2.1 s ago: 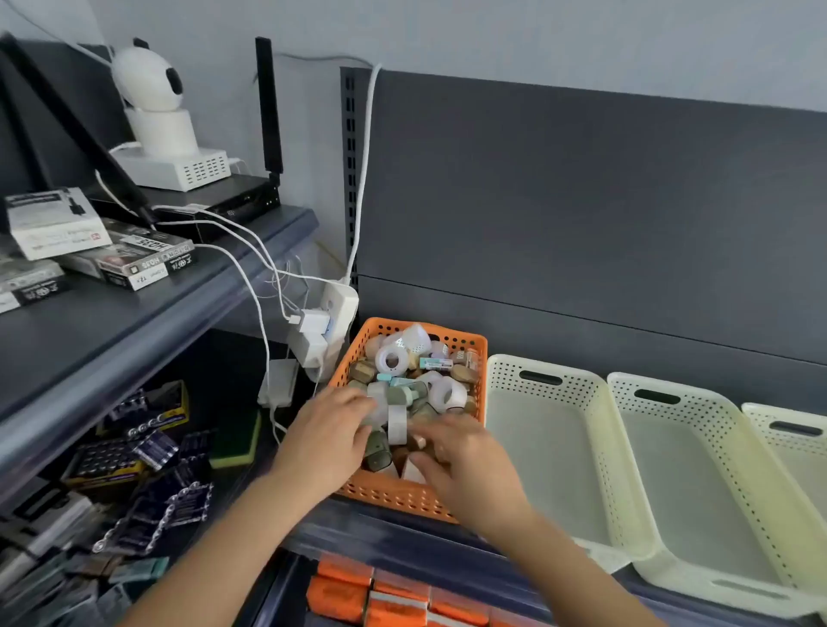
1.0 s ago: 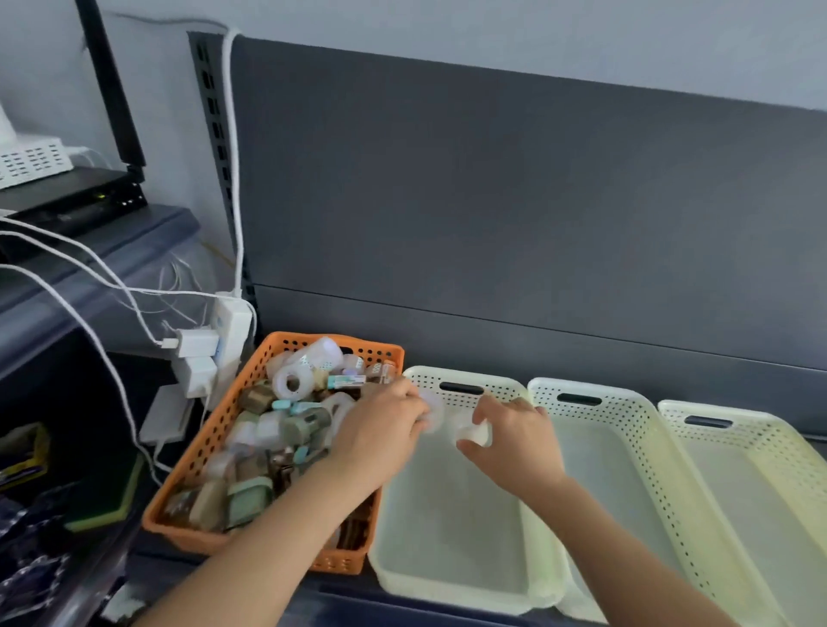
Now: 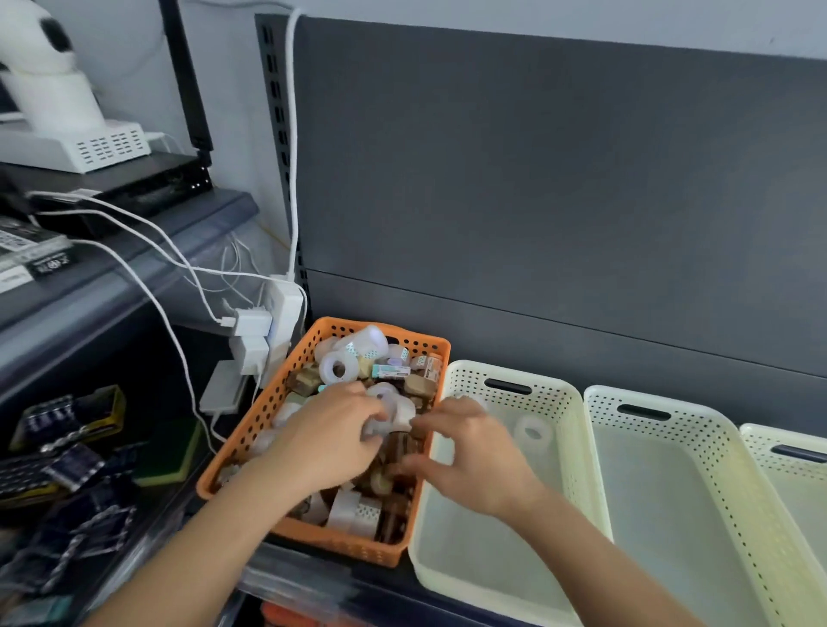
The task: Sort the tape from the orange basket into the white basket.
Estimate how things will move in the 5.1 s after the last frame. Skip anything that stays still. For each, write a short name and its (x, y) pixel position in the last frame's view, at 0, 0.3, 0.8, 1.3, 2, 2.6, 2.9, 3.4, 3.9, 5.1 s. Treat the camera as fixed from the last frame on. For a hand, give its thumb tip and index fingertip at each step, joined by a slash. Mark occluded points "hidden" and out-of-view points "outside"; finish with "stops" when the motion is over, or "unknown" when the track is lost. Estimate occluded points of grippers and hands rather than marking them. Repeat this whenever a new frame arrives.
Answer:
tan-capped brown sharpener: hidden (360, 460) (480, 425) (640, 459) (627, 462) stops
brown sharpener: hidden (395, 452) (520, 434) (677, 486) (654, 441) (658, 447) stops
clear tape roll: hidden hidden hidden hidden hidden hidden (348, 507) (332, 500) (358, 513) (529, 470)
left hand: (385, 425)/(391, 416) (370, 474)/(373, 429) (490, 443)/(493, 391) (632, 462)/(646, 460) (611, 450)/(623, 454) (366, 450)/(370, 435) (308, 485)/(322, 454) (324, 484)/(327, 436) (338, 494)/(322, 492) (460, 461)/(471, 458)
right hand: (401, 455)/(407, 427) (394, 459)/(392, 427) (515, 456)/(530, 413) (687, 492)/(686, 479) (677, 466)/(661, 458) (421, 472)/(407, 454) (358, 512)/(350, 492) (331, 502)/(350, 488) (358, 508)/(326, 504) (546, 482)/(542, 482)

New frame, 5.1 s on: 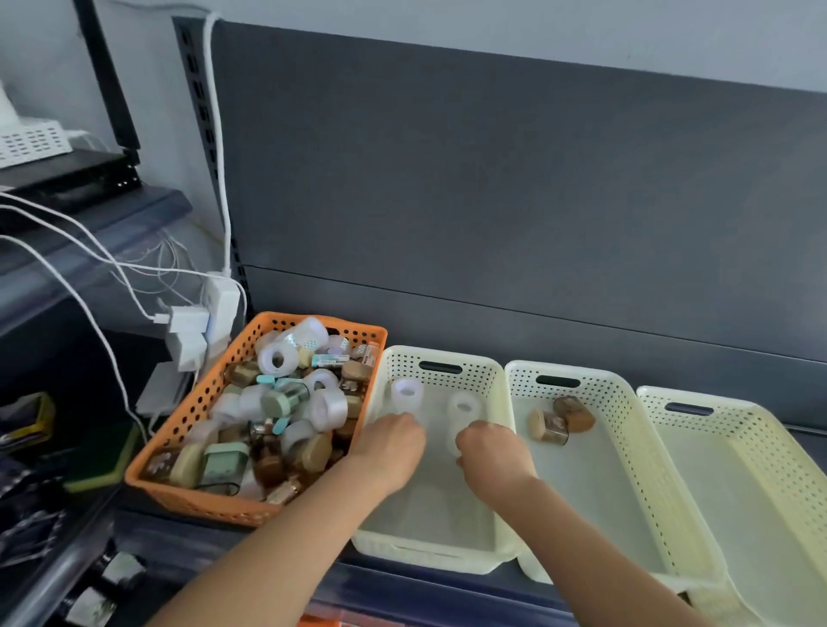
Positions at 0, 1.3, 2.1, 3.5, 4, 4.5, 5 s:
green sharpener: (283, 399) (305, 417) hidden (541, 461) stops
olive-brown sharpener: (311, 452) (353, 432) (579, 469) (574, 455) stops
clear tape roll: (297, 438) (297, 438) (297, 438) hidden (356, 420) (407, 509) hidden
clear tape roll: (328, 408) (328, 408) (328, 408) (321, 407) (400, 404) (455, 512) hidden
left hand: (392, 436)/(405, 434) (315, 429)/(315, 374) (545, 464)/(559, 452) (292, 436)/(302, 425) (365, 426)/(359, 411) (407, 499)/(402, 508) (283, 436)/(280, 441)
right hand: (470, 449)/(468, 450) (338, 437)/(338, 417) (598, 471)/(602, 462) (343, 414)/(321, 405) (397, 425)/(402, 412) (447, 511)/(457, 502) (323, 463)/(322, 454)

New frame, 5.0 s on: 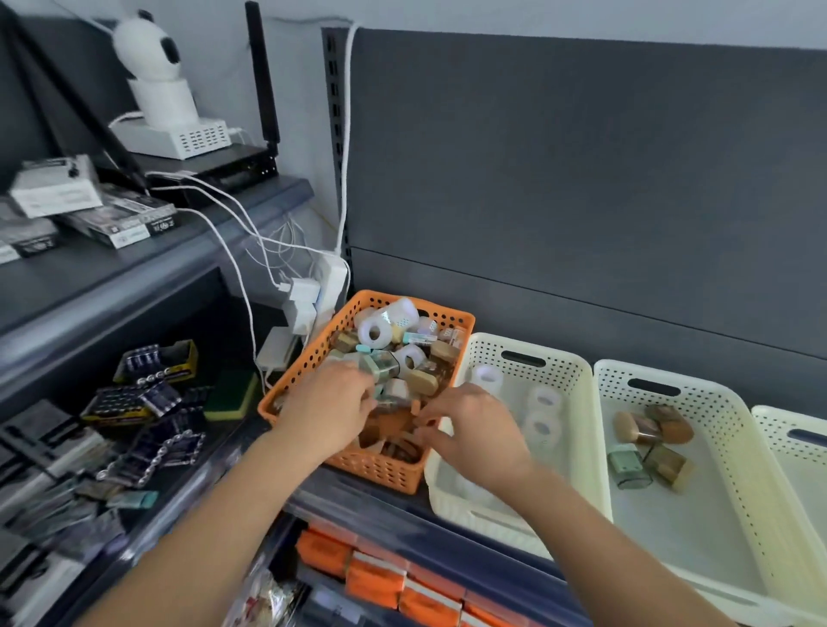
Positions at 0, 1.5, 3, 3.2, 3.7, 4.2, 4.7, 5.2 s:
tan-capped brown sharpener: hidden (638, 450) (633, 512) stops
brown sharpener: hidden (675, 479) (692, 535) stops
clear tape roll: hidden (325, 419) hidden hidden (330, 379) (554, 422) (526, 492) hidden
clear tape roll: (348, 428) (348, 428) (343, 427) (336, 421) (359, 381) (618, 452) (632, 528) (539, 506)
left hand: (381, 393)/(377, 398) (662, 471)/(658, 417) (307, 406)/(325, 399) (310, 418)/(311, 402) (344, 390)/(343, 372) (557, 430)/(569, 384) (523, 501)/(521, 489) (392, 405)/(392, 409)
right hand: (414, 422)/(412, 415) (645, 482)/(659, 457) (362, 431)/(354, 416) (349, 428)/(336, 416) (365, 406)/(369, 365) (578, 464)/(580, 424) (558, 507)/(548, 472) (425, 428)/(425, 419)

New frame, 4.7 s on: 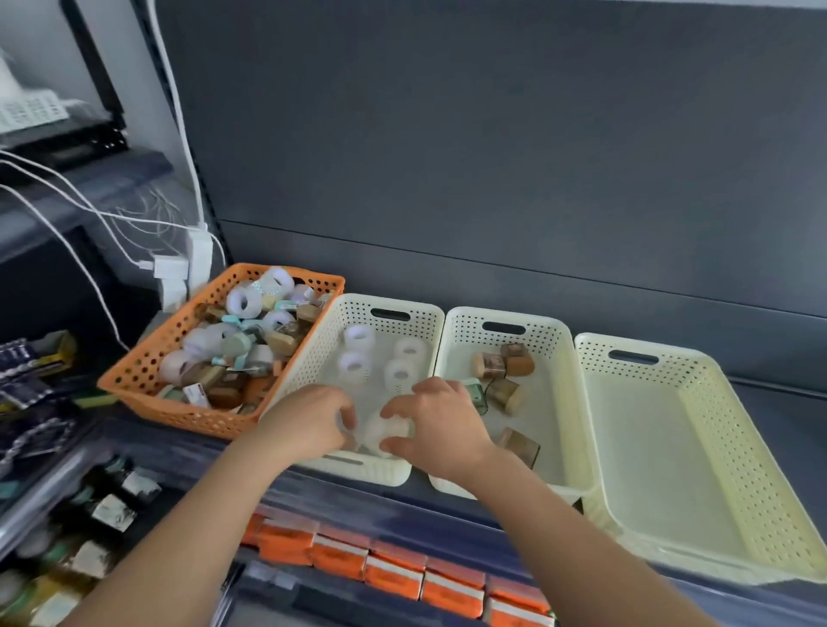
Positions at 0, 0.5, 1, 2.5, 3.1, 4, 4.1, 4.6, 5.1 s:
clear tape roll: (386, 434) (354, 445) stops
olive-brown sharpener: hidden hidden (197, 310) hidden (307, 317) (481, 416) (471, 418) (481, 416) (481, 416)
gray-green sharpener: (235, 345) (232, 345) (228, 344) (250, 353) (354, 328) (470, 393) (483, 400) (546, 436) (546, 436)
left hand: (356, 437)/(355, 427) (234, 365)/(236, 369) (179, 351)/(195, 342) (201, 331)/(227, 312) (320, 332)/(319, 292) (481, 418)/(486, 390) (459, 398)/(459, 386) (212, 373)/(220, 385) (163, 393)/(182, 389)
right hand: (379, 437)/(380, 409) (260, 382)/(266, 375) (223, 353)/(226, 327) (242, 347)/(246, 320) (339, 336)/(347, 308) (520, 418)/(510, 408) (494, 406)/(492, 408) (265, 368)/(267, 355) (248, 403)/(233, 410)

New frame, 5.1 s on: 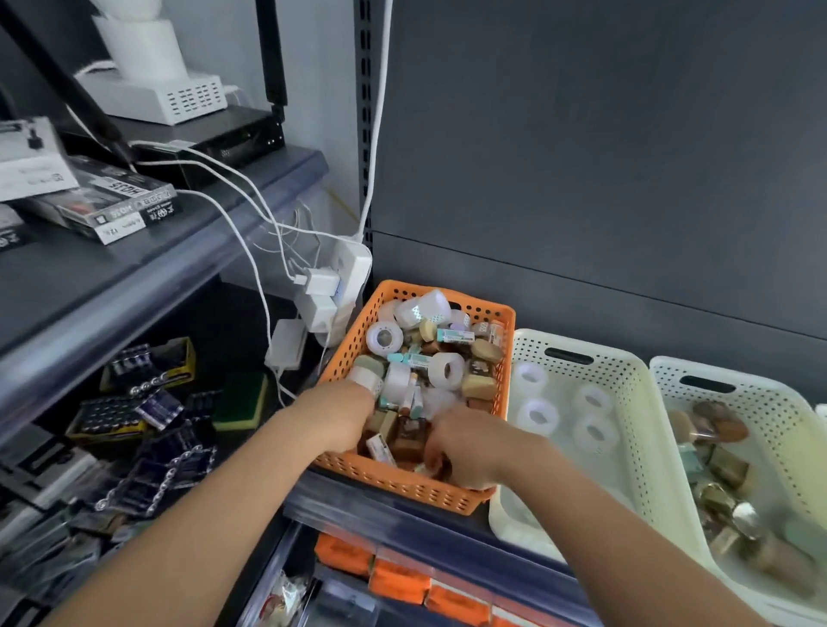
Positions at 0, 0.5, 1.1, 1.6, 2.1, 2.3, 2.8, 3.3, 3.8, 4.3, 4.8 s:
green sharpener: hidden hidden (437, 377) (712, 465) (707, 462) (705, 461) stops
brown sharpener: hidden (441, 461) (505, 412) (769, 470) (751, 497) (748, 499) hidden hidden hidden hidden hidden
clear tape roll: (397, 384) (397, 384) (397, 384) (397, 384) (397, 384) (397, 384) (397, 384) (407, 361) (418, 337) (545, 413) (523, 446)
clear tape roll: (446, 370) (446, 370) (446, 370) (446, 370) (446, 370) (446, 370) (446, 369) (445, 367) (441, 374) (589, 423) (587, 434)
left hand: (343, 436)/(356, 430) (349, 441)/(359, 425) (440, 392)/(452, 356) (733, 479)/(732, 438) (695, 472)/(720, 438) (686, 472)/(726, 433) (528, 397)/(522, 393) (389, 389)/(416, 370) (413, 347)/(408, 340) (558, 410)/(554, 400) (550, 434)/(540, 434)
right hand: (450, 461)/(426, 464) (418, 450)/(428, 431) (508, 408)/(504, 389) (767, 466)/(762, 451) (768, 499)/(755, 485) (760, 486)/(754, 472) (579, 419)/(571, 397) (443, 393)/(441, 395) (444, 378)/(448, 373) (590, 425)/(587, 413) (565, 451)/(557, 446)

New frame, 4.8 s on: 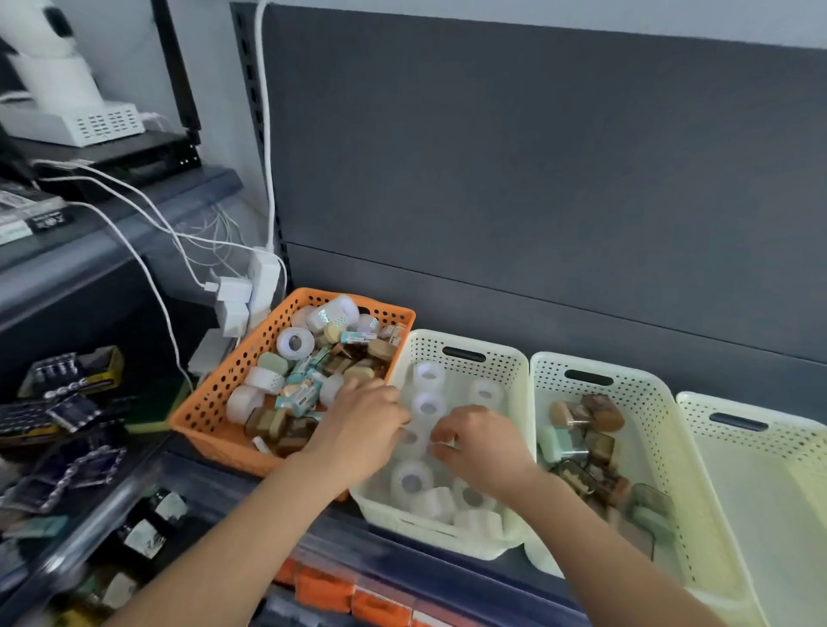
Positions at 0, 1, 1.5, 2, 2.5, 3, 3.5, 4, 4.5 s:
clear tape roll: (460, 424) (459, 446) stops
clear tape roll: (246, 403) (248, 385) (249, 376) (397, 379) (430, 408) stops
clear tape roll: (265, 380) (266, 382) (270, 352) (434, 361) (472, 413) stops
tan-capped brown sharpener: (266, 424) (266, 424) (266, 424) (266, 424) (266, 424) (266, 424) (269, 427) (338, 347) (558, 411)
brown sharpener: (313, 445) (313, 445) (313, 445) (313, 445) (313, 445) (313, 445) (306, 440) (387, 373) (593, 435)
left hand: (410, 421)/(408, 423) (243, 391)/(261, 373) (244, 376)/(252, 369) (397, 378)/(399, 368) (428, 410)/(432, 410) (275, 399)/(277, 400) (260, 436)/(266, 422) (344, 357)/(355, 315) (564, 424)/(578, 381)
right hand: (427, 437)/(426, 434) (276, 385)/(254, 367) (274, 356)/(278, 357) (432, 374)/(433, 359) (467, 401)/(466, 399) (312, 411)/(318, 397) (283, 440)/(301, 420) (351, 377)/(378, 350) (575, 440)/(599, 399)

